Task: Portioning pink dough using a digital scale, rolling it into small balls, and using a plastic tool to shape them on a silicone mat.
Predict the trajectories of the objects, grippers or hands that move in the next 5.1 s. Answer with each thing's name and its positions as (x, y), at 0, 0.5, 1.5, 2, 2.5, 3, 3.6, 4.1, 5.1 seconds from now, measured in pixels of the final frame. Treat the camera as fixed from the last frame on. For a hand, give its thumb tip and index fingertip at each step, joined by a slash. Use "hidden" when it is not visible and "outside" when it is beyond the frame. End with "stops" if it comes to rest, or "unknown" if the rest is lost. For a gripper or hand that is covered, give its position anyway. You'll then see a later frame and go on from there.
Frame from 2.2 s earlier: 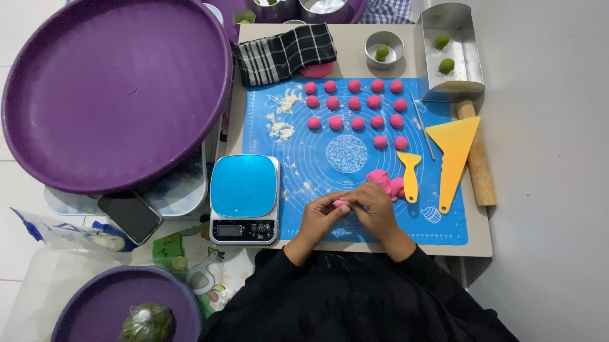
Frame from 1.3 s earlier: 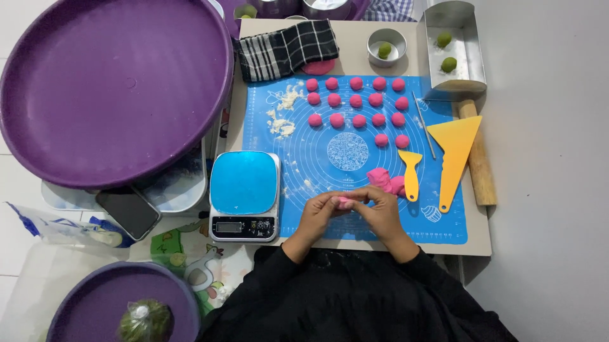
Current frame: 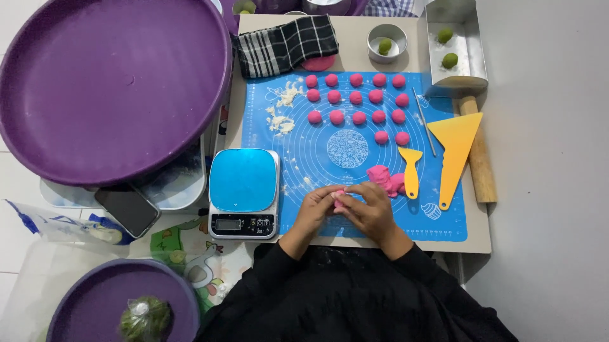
left hand: (335, 193)/(343, 186) (343, 199)/(350, 190) (337, 200)/(328, 169) (340, 176)/(343, 155) (342, 194)/(363, 143) (302, 173)/(341, 154) (285, 165)/(315, 140) (286, 160)/(328, 132) (278, 160)/(336, 149)
right hand: (335, 208)/(338, 197) (344, 206)/(348, 199) (339, 212)/(342, 189) (345, 198)/(347, 182) (351, 198)/(346, 138) (334, 173)/(331, 113) (318, 224)/(299, 177) (325, 225)/(315, 188) (333, 219)/(318, 197)

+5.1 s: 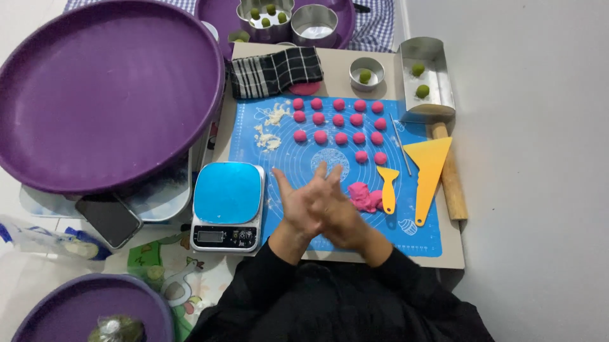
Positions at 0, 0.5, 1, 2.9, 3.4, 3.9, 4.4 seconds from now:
pink dough ball: hidden (329, 211) (333, 209) (326, 194) (346, 160) (342, 152) (343, 151)
small yellow plastic scraper: (388, 188) (388, 188) (388, 188) (388, 188) (388, 188) (388, 188) (385, 175)
left hand: (266, 172)/(320, 164) (275, 167)/(331, 160) (281, 168)/(330, 164) (309, 176)/(330, 165) (297, 167)/(327, 161) (321, 176)/(330, 165) (355, 155)/(347, 139)
right hand: (317, 228)/(304, 206) (326, 214)/(319, 180) (322, 216)/(318, 185) (303, 229)/(298, 219) (340, 169)/(343, 151) (360, 156)/(361, 143) (382, 183)/(396, 169)

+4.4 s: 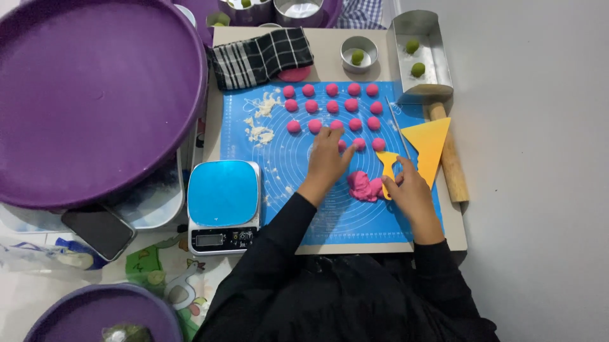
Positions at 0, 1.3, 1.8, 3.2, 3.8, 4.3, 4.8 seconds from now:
small yellow plastic scraper: (388, 172) (387, 179) hidden (372, 194) (366, 196) (358, 191) (353, 195)
small pink dough piece: hidden hidden hidden hidden hidden (293, 178) (224, 192)
left hand: (355, 149)/(346, 132) (359, 197)/(355, 192) (356, 198)/(352, 193) (353, 202)/(351, 188) (349, 199)/(345, 197) (298, 186)/(292, 171) (223, 192)/(208, 173)
right hand: (384, 177)/(398, 160) (392, 170)/(396, 156) (357, 177)/(357, 175) (368, 182)/(372, 180) (358, 186)/(366, 181) (359, 177)/(366, 173) (359, 176)/(367, 171)

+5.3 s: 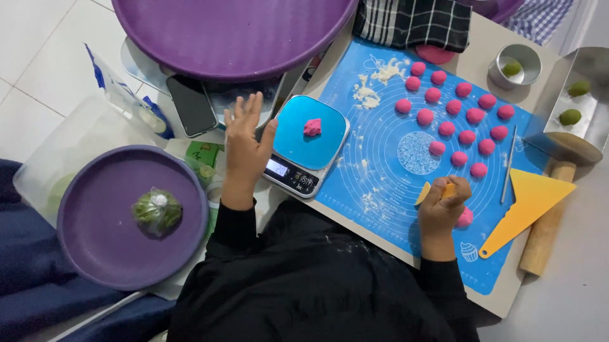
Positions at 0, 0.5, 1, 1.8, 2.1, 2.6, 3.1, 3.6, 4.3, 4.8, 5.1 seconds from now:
pink dough ball: (437, 148) (437, 148) (437, 148) (443, 149) (411, 126) (305, 128) (305, 128) (323, 122) (435, 151) stops
small yellow plastic scraper: (436, 192) (440, 197) (476, 234) (444, 223) (442, 226) (454, 230) (444, 234) (449, 243) (457, 248) (448, 238) (448, 234)
small pink dough piece: (312, 127) (317, 126) (405, 146) (397, 164) (395, 170) (395, 170) (395, 170) (395, 170) (385, 155) (377, 142) (403, 176)
left hand: (276, 118)/(262, 91) (322, 137)/(314, 113) (401, 156)/(411, 144) (441, 156)/(444, 142) (410, 138)/(411, 123) (297, 130)/(297, 109) (283, 124)/(279, 104) (327, 133)/(325, 121) (412, 174)/(413, 146) (376, 149)/(392, 135) (400, 179)/(409, 169)
right hand: (444, 179)/(455, 177) (445, 186)/(458, 185) (495, 230)/(512, 228) (453, 215)/(466, 209) (455, 218)/(471, 214) (468, 221)/(485, 218) (459, 224)/(475, 221) (464, 234)/(482, 230) (471, 241)/(490, 238) (459, 230)/(477, 224) (467, 232)/(480, 222)

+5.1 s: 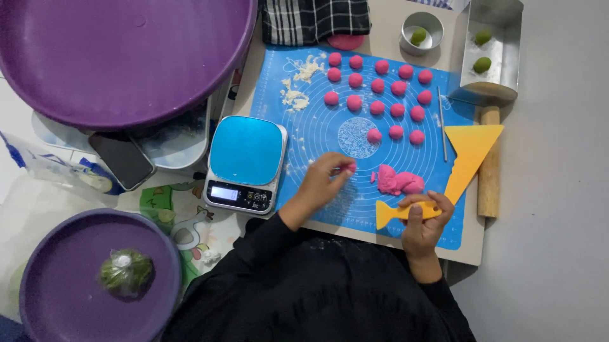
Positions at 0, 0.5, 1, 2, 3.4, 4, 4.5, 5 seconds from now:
small yellow plastic scraper: (405, 212) (376, 184) (363, 183) (367, 182) (404, 186) (389, 193) (384, 178) (356, 170)
small pink dough piece: (350, 168) (352, 184) (349, 191) (253, 154) stops
left hand: (348, 172)/(353, 160) (354, 188)/(353, 188) (349, 192)/(348, 185) (186, 156)/(177, 134) (362, 177)/(378, 175) (258, 149)/(258, 147) (349, 178)/(350, 174) (322, 173)/(321, 166)
right hand: (421, 204)/(430, 192) (382, 175)/(386, 170) (362, 172)/(367, 170) (372, 170)/(378, 167) (427, 177)/(440, 166) (412, 177)/(424, 170) (390, 167)/(408, 161) (348, 166)/(350, 167)

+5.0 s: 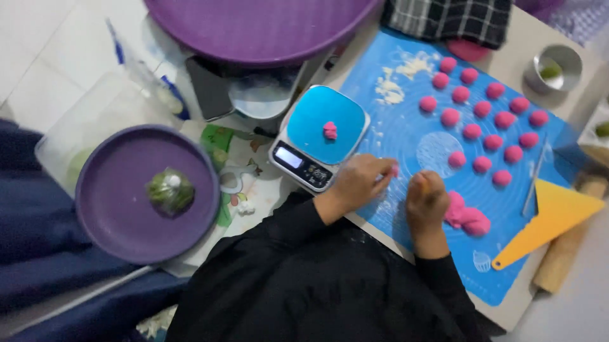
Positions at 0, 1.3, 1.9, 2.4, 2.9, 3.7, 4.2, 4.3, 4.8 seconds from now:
small yellow plastic scraper: (423, 184) (416, 189) (417, 190) (420, 189) (479, 225) (525, 249) (515, 252) (523, 261) (523, 261)
small pink dough piece: (330, 130) (330, 130) (330, 130) (314, 132) (337, 138) (392, 185) (397, 194) (398, 196) hidden
left hand: (390, 174)/(392, 167) (290, 123)/(287, 108) (303, 133)/(300, 117) (309, 138)/(307, 129) (337, 155)/(343, 151) (409, 173)/(416, 158) (408, 169)/(417, 169) (424, 184)/(432, 165) (444, 162)/(474, 138)
right hand: (418, 177)/(418, 179) (431, 175)/(443, 169) (432, 175)/(443, 170) (432, 175)/(444, 169) (472, 213)/(490, 209) (516, 232)/(535, 229) (527, 225)/(576, 235) (514, 220)/(553, 221) (483, 204)/(482, 144)

